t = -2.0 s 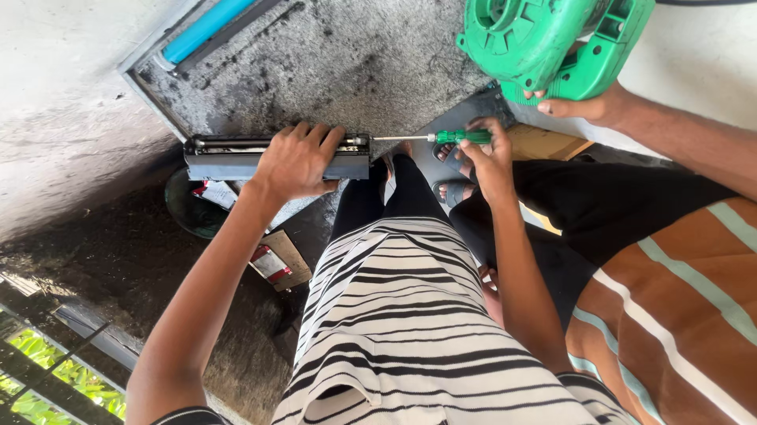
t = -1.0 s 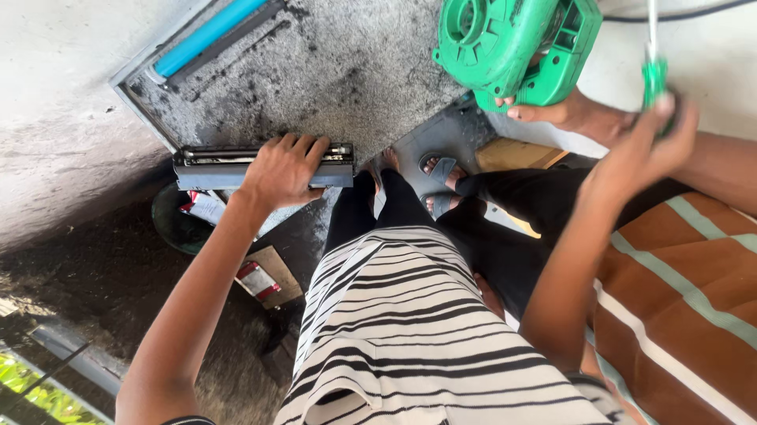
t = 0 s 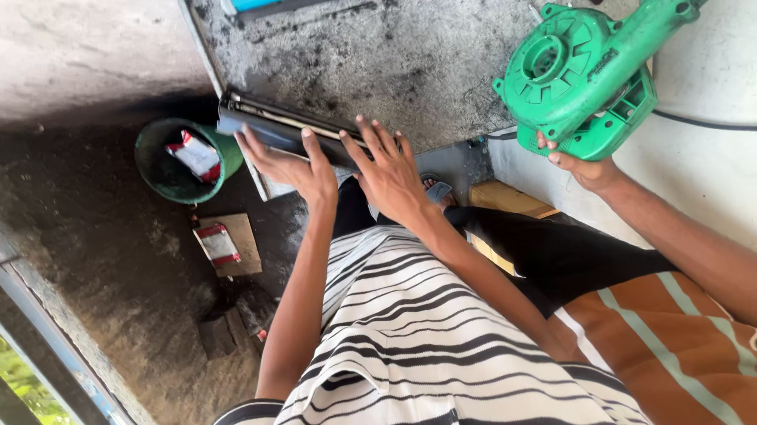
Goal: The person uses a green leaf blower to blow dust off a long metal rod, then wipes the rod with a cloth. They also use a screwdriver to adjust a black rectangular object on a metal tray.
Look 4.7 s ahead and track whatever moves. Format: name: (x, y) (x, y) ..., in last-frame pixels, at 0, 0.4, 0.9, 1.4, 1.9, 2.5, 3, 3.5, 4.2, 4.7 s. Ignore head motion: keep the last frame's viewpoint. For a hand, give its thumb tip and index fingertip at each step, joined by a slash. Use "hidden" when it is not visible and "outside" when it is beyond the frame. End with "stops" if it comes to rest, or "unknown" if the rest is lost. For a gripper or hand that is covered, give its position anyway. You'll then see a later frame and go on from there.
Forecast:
black toner cartridge: (305, 138) (302, 141) (359, 123) (378, 122) (354, 109) stops
left hand: (307, 129)/(249, 130) (315, 136)/(275, 148) (352, 144)/(341, 72) (373, 135)/(402, 73) (298, 134)/(291, 120) (291, 126)/(293, 117) (291, 129)/(298, 120) (291, 130)/(296, 121) (292, 131)/(290, 125) (291, 133)/(295, 129)
right hand: (361, 176)/(347, 133) (362, 180)/(352, 132) (440, 107)/(466, 64) (450, 99)/(456, 84) (445, 99)/(449, 84) (443, 97)/(448, 81) (442, 95)/(447, 79) stops

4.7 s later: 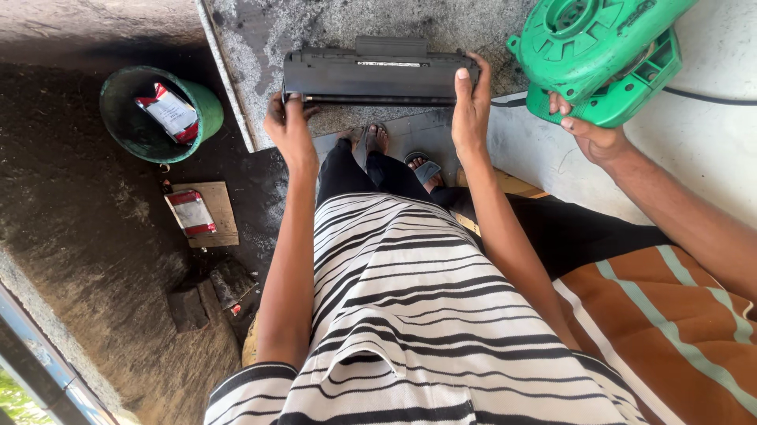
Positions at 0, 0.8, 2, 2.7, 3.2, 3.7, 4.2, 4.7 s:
left hand: (293, 95)/(296, 91) (293, 89)/(295, 88) (294, 120)/(275, 86) (297, 11)/outside outside outside outside (482, 31)/outside
right hand: (462, 70)/(464, 54) (463, 63)/(466, 50) (466, 70)/(481, 52) (406, 25)/(400, 29) outside outside outside outside

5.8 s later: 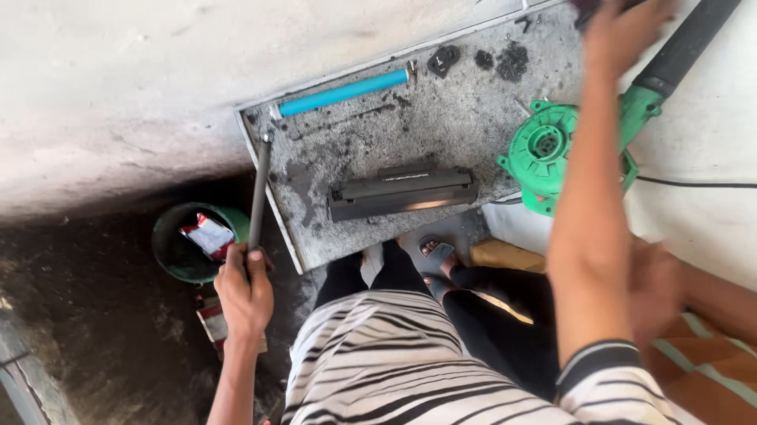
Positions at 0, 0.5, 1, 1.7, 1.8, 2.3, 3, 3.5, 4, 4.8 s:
long dark gray roller rod: (258, 207) (141, 316) outside outside outside outside outside outside outside outside
dirty maroon cloth: hidden hidden hidden (112, 415) (116, 398) (129, 321) (333, 89) (255, 358) (242, 380) outside
left hand: (255, 245)/(258, 250) (206, 303)/(216, 302) (161, 383)/(174, 380) (160, 372)/(165, 372) (161, 369)/(161, 367) (164, 347)/(146, 347) (139, 403)/(150, 388) (185, 361)/(209, 380) (231, 415)/outside outside

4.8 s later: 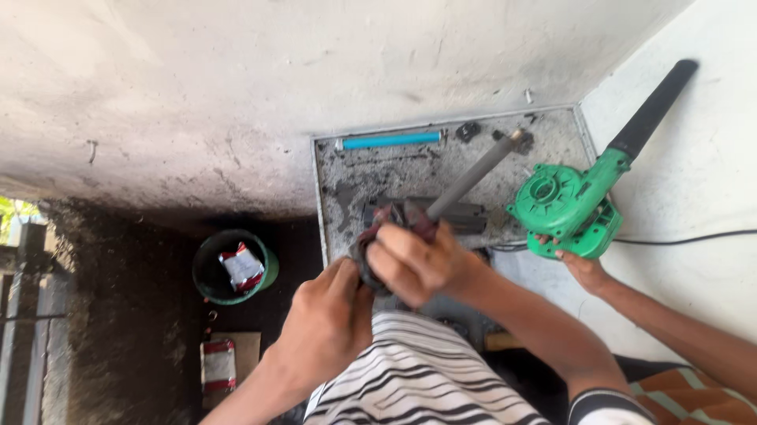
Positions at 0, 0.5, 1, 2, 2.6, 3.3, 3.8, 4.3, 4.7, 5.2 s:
long dark gray roller rod: (440, 207) (424, 214) (469, 251) (431, 210) (428, 193) (446, 221) (453, 208) (462, 192) (466, 188) (486, 143)
dirty maroon cloth: (388, 236) (464, 155) (398, 282) (476, 155) (589, 135) (449, 201) (414, 235) (478, 154) (487, 147) (445, 202)
left hand: (372, 278)/(360, 272) (373, 267)/(372, 277) (376, 314)/(369, 344) (368, 278)/(358, 266) (363, 269)/(352, 262) (390, 273)/(393, 311) (393, 264)/(394, 294) (402, 204)/(415, 209) (375, 200)/(410, 201) (387, 198)/(379, 196)
right hand: (399, 203)/(398, 203) (415, 178)/(432, 173) (412, 212)/(412, 209) (458, 148)/(486, 139) (564, 151)/(589, 129) (415, 219)/(434, 218) (396, 221)/(418, 227) (452, 153)/(470, 147) (455, 148)/(469, 149) (445, 194)/(448, 165)

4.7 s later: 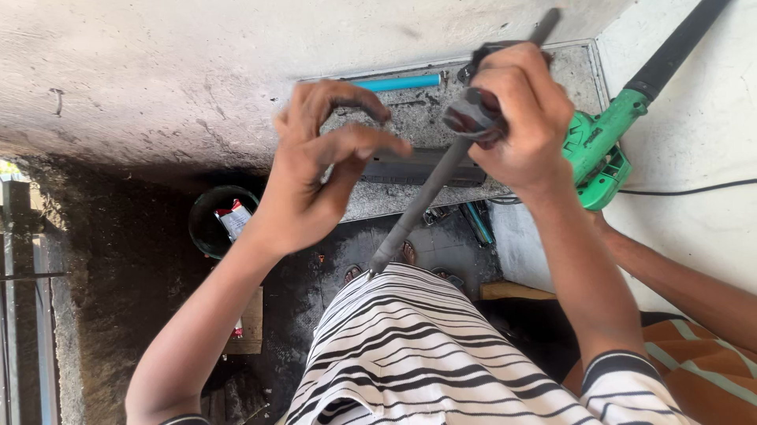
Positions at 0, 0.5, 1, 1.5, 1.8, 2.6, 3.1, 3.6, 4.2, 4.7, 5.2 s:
long dark gray roller rod: (461, 148) (485, 96) (434, 117) (440, 182) (438, 198) (459, 192) (486, 245) (486, 224) (461, 232) (468, 187) (449, 207)
dirty maroon cloth: (485, 100) (437, 166) (410, 179) (401, 221) (417, 208) (383, 242) (549, 160) (393, 271) (522, 152) (391, 244) (503, 122)
left hand: (360, 162)/(397, 163) (376, 161)/(367, 158) (370, 205)/(370, 217) (378, 266)/(367, 301) (364, 283)/(356, 322) (375, 302)/(356, 295) (357, 307)/(331, 348) (391, 341)/(356, 338) (365, 294)/(342, 340) (402, 294)/(369, 293) (362, 262)/(345, 311)
right hand: (449, 102)/(465, 103) (439, 155)/(442, 123) (434, 169)/(422, 151) (402, 203)/(416, 203) (424, 192)/(446, 172) (422, 228)/(431, 225) (458, 204)/(475, 194) (432, 232)/(440, 227) (456, 209)/(468, 196) (421, 244)/(423, 235) (450, 176)/(453, 169)

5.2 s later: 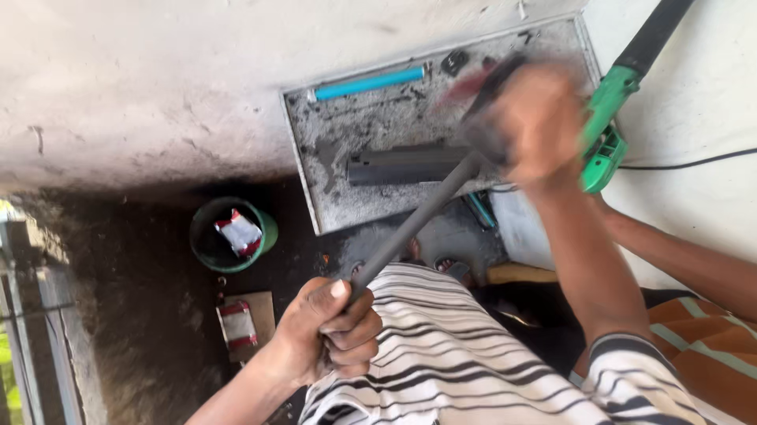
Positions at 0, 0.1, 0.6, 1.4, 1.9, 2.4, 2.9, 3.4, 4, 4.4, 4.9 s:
black toner cartridge: (409, 165) (409, 165) (409, 165) (409, 165) (409, 165) (418, 156) (405, 153) (391, 155) stops
long dark gray roller rod: (432, 207) (440, 203) (377, 214) (403, 240) (404, 237) (656, 56) (433, 169) (414, 171) stops
dirty maroon cloth: (487, 109) (437, 167) (391, 141) (554, 67) stops
left hand: (343, 273)/(330, 323) (346, 273)/(328, 323) (318, 278)/(303, 320) (355, 255)/(332, 274) (348, 240)/(336, 265) (357, 212)/(368, 186) (362, 195)/(367, 156) stops
right hand: (429, 175)/(432, 167) (421, 184)/(425, 173) (433, 141)/(439, 114) (401, 261)/(394, 253) (420, 237)/(412, 223) (647, 92)/(668, 70) (485, 170)/(470, 160) (427, 180)/(407, 169) (418, 179)/(402, 170) (417, 182)/(403, 170) (411, 192)/(406, 173)

